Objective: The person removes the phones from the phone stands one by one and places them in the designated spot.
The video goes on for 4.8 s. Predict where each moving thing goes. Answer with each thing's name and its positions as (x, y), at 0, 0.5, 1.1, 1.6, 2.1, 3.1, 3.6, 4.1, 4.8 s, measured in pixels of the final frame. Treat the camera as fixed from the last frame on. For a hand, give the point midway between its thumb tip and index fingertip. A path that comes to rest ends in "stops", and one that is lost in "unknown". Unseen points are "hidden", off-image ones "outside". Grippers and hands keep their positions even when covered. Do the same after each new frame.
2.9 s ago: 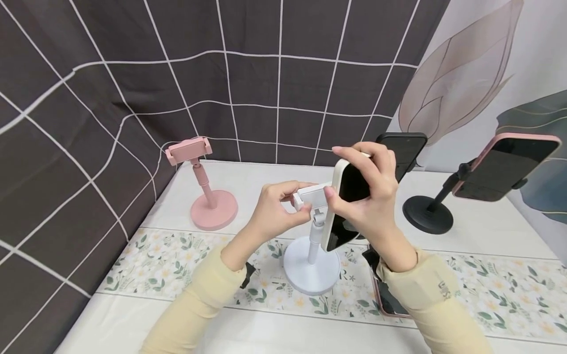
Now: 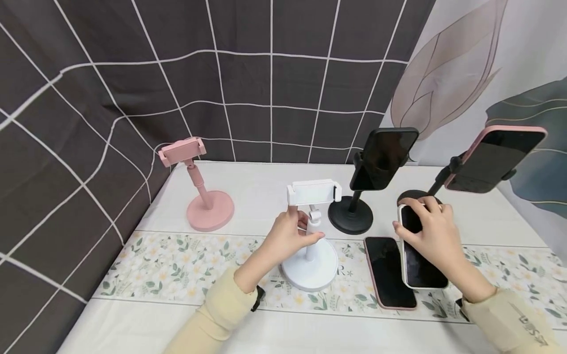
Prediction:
white-cased phone: (422, 247) (435, 262) (437, 269) (436, 272) stops
white phone stand: (313, 234) (313, 234) (313, 234) (312, 235) (313, 235) (312, 235) (312, 235) (293, 200) (282, 177)
left hand: (318, 215) (318, 214) (318, 216) (317, 215) (318, 214) (318, 213) (318, 214) (301, 184) (287, 157)
right hand: (404, 214) (410, 231) (413, 240) (415, 241) (412, 243) (380, 228) (368, 225) stops

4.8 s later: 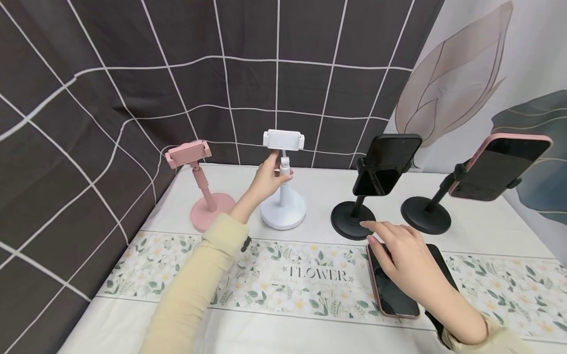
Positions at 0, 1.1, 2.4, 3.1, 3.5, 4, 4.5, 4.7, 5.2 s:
black-cased phone: (386, 165) (386, 165) (386, 172) (359, 198) (343, 207) (339, 209) stops
black phone stand: (359, 203) (359, 203) (361, 214) (339, 238) (328, 244) (325, 244) (323, 243) stops
left hand: (291, 161) (301, 164) (374, 165) (343, 194) (328, 204) (322, 208) (315, 204) (312, 209) (319, 213)
right hand: (369, 232) (400, 193) (409, 158) (382, 186) (365, 201) (358, 199) (364, 198) (374, 186) (316, 183)

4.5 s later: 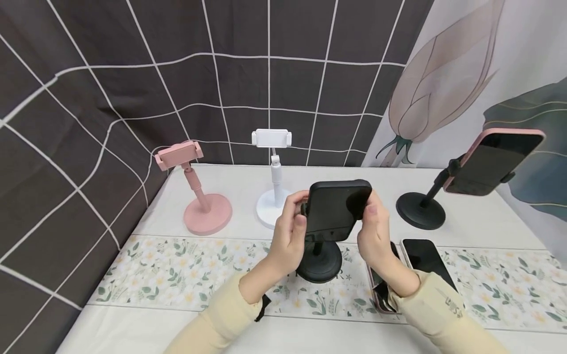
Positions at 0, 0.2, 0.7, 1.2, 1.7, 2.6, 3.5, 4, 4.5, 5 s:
black-cased phone: (336, 210) (336, 211) (335, 209) (333, 208) (330, 210) (334, 214) (331, 221) (330, 221) (330, 222) (330, 226)
left hand: (311, 205) (308, 209) (315, 213) (310, 218) (307, 218) (310, 223) stops
right hand: (361, 197) (371, 185) (312, 183) (316, 185) (318, 187) (324, 192) (323, 200) (323, 202) (322, 202) (318, 206)

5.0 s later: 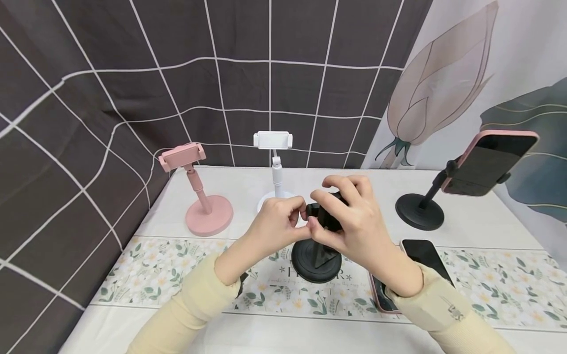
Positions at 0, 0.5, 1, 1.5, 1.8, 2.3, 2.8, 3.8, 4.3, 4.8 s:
black-cased phone: (330, 225) (329, 227) (337, 239) (353, 249) (368, 255) (398, 254) (435, 245) (465, 251) (480, 265) (484, 269)
left hand: (310, 223) (311, 222) (314, 220) (314, 223) (317, 228) (328, 207) (333, 206) (335, 209) stops
right hand: (318, 204) (316, 204) (334, 201) (360, 211) (380, 217) (410, 218) (443, 215) (440, 225) (455, 239) (459, 241)

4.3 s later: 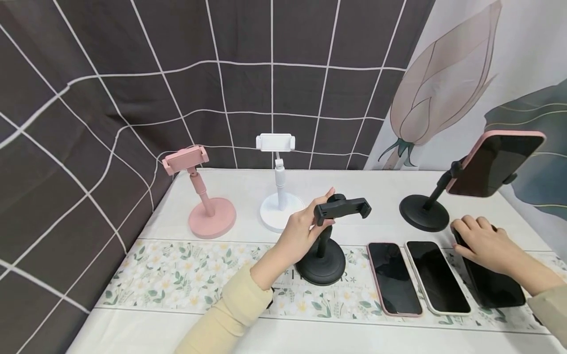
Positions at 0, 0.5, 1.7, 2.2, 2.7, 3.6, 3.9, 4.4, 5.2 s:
black-cased phone: (486, 266) (490, 271) (485, 279) stops
black phone stand: (325, 238) (325, 239) (332, 245) (333, 243) (332, 238) (351, 190) (350, 186) (350, 183) (352, 178)
left hand: (339, 212) (338, 213) (340, 211) (336, 211) (333, 232) (352, 183) (354, 179) (354, 176) (350, 180)
right hand: (460, 241) (465, 242) (456, 249) (449, 237) (386, 278) (384, 282) (384, 276) (386, 268) (484, 201)

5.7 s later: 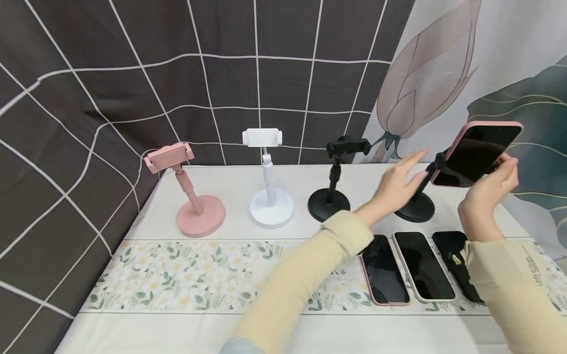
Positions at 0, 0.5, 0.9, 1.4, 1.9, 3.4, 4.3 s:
pink-cased phone: (476, 154) (471, 159) (455, 164) (410, 181) (342, 203) (325, 222) (326, 219)
black phone stand: (423, 184) (427, 187) (414, 191) (377, 210) (328, 240) (308, 249) (310, 254)
left hand: (430, 161) (444, 162) (427, 168) (380, 189) (319, 208) (306, 235) (308, 233)
right hand: (508, 155) (505, 157) (483, 161) (435, 173) (364, 211) unknown

